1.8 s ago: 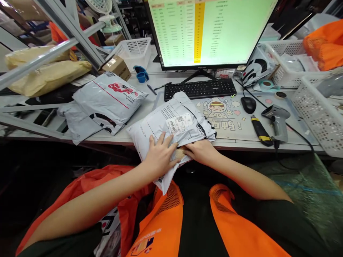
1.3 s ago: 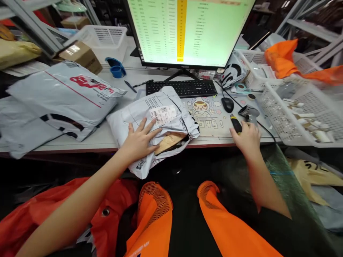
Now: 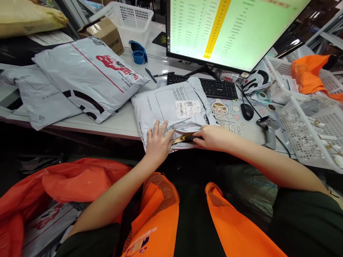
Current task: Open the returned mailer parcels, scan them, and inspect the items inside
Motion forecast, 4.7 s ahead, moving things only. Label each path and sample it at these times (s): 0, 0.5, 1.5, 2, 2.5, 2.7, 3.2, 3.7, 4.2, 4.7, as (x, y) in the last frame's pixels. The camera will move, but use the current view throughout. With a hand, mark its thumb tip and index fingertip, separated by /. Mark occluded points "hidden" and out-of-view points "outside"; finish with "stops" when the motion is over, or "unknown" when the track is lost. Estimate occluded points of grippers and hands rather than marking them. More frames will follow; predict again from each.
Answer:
gray mailer with white shipping label: (170, 114) (173, 117) (181, 126) (227, 165) (219, 159) (222, 160) (208, 159) (204, 163) (206, 160) (209, 152)
yellow and black utility knife: (186, 138) (251, 135) (254, 140) stops
cream and white sbeauty bag: hidden hidden (188, 144) (260, 153) (242, 151) (239, 147) (219, 140) (219, 140) (218, 171) (210, 134)
left hand: (173, 140)/(174, 131) (186, 136)/(184, 130) (190, 140)/(197, 140) (251, 154)/(255, 141) (240, 155)/(228, 154) (243, 157)/(228, 152) (199, 149)/(185, 147) (206, 179)/(190, 177) (185, 200)/(163, 194) (201, 163)/(176, 155)
right hand: (197, 139)/(199, 139) (253, 137)/(253, 136) (197, 141)/(194, 142) (271, 138)/(265, 140) (224, 161)/(223, 155) (235, 170)/(232, 153) (233, 167)/(230, 160) (212, 184)/(214, 180) (243, 189)/(251, 197) (230, 161)/(211, 156)

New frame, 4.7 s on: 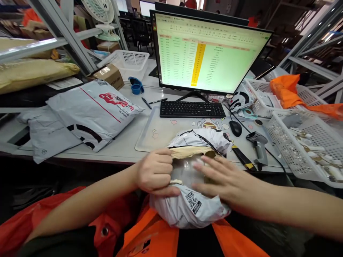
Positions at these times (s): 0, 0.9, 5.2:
gray mailer with white shipping label: (190, 178) (175, 173) (145, 123)
cream and white sbeauty bag: (189, 163) (168, 173) (205, 147)
left hand: (182, 191)/(161, 184) (159, 192)/(139, 209) (176, 132)/(184, 129)
right hand: (214, 184)/(196, 181) (175, 175)/(177, 174) (238, 137)/(241, 140)

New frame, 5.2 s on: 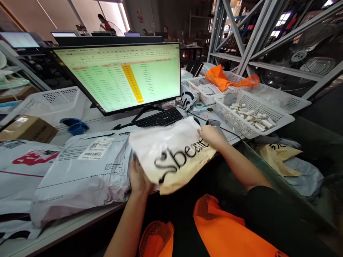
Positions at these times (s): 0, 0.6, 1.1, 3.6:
gray handheld barcode scanner: (214, 124) (214, 124) (214, 124) (234, 136)
cream and white sbeauty bag: (173, 156) (195, 138) (176, 156) (169, 141)
left hand: (135, 158)/(144, 150) (141, 149)/(149, 146) (146, 144)/(155, 143) (145, 135)/(150, 134)
right hand: (196, 132)/(201, 133) (227, 101)/(224, 106) unknown

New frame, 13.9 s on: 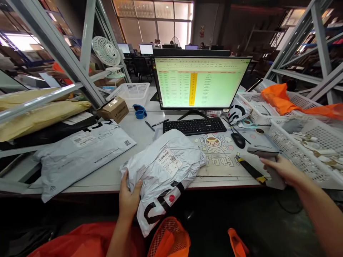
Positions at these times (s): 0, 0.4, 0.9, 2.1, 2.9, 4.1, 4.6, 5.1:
gray mailer with red and black print: (163, 173) (163, 172) (166, 172) (168, 155) (175, 165) (176, 167) (175, 169) (168, 164)
yellow and black utility knife: (251, 170) (251, 170) hidden (248, 159) (212, 155) (205, 160) (199, 159) (246, 139)
left hand: (140, 178)/(127, 169) (142, 177)/(131, 167) (142, 178)/(134, 168) (140, 135)/(139, 146) (172, 148)/(162, 150) (171, 147)/(164, 150) (169, 155)/(167, 160) (169, 145)/(169, 145)
right hand: (257, 159)/(257, 158) (253, 145)/(253, 145) (207, 131)/(210, 126) (247, 165)/(247, 157) (217, 162)/(212, 148) (209, 168)/(203, 153) (207, 165)/(200, 150) (249, 144)/(247, 139)

